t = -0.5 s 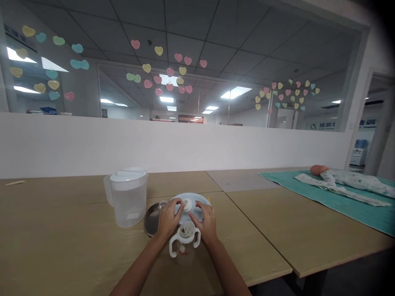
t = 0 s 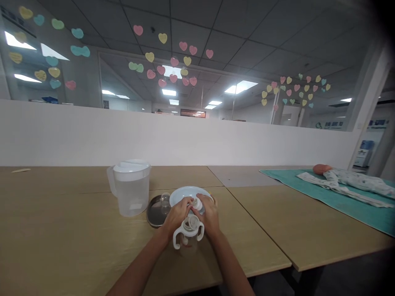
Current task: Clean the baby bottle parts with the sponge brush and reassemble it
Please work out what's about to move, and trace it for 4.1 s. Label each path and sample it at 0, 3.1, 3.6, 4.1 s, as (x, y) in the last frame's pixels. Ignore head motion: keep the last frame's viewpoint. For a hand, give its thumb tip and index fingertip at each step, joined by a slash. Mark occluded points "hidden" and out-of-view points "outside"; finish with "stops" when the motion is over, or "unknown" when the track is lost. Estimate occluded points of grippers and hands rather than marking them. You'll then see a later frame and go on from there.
white bottle collar with nipple: (197, 203) (214, 202) stops
right hand: (194, 206)/(196, 196) (209, 202)/(217, 198) stops

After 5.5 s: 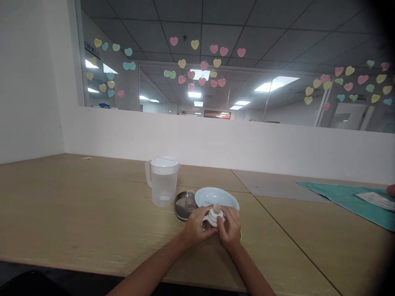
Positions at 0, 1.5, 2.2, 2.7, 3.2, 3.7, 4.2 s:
left hand: (218, 231)/(214, 207) (217, 230)/(211, 205) (218, 227)/(212, 210) (217, 228)/(212, 210) (220, 230)/(218, 211) (219, 227)/(217, 213) (218, 224)/(215, 217)
right hand: (219, 217)/(217, 209) (224, 216)/(220, 205) (221, 225)/(223, 216) (214, 231)/(213, 223) (223, 218)/(225, 205) (220, 216)/(216, 208) (215, 215)/(220, 210)

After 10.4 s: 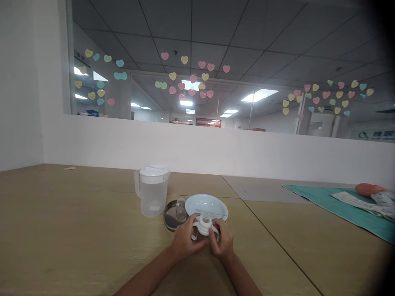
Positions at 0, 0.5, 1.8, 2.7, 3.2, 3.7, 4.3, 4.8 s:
clear dome bottle cap: (181, 209) (181, 209) (205, 216) (205, 214) (206, 213) (206, 216) stops
left hand: (206, 242)/(200, 215) (196, 224)/(194, 208) (204, 223)/(205, 215) (206, 227)/(208, 213) (206, 226)/(202, 205) (205, 230)/(205, 209) stops

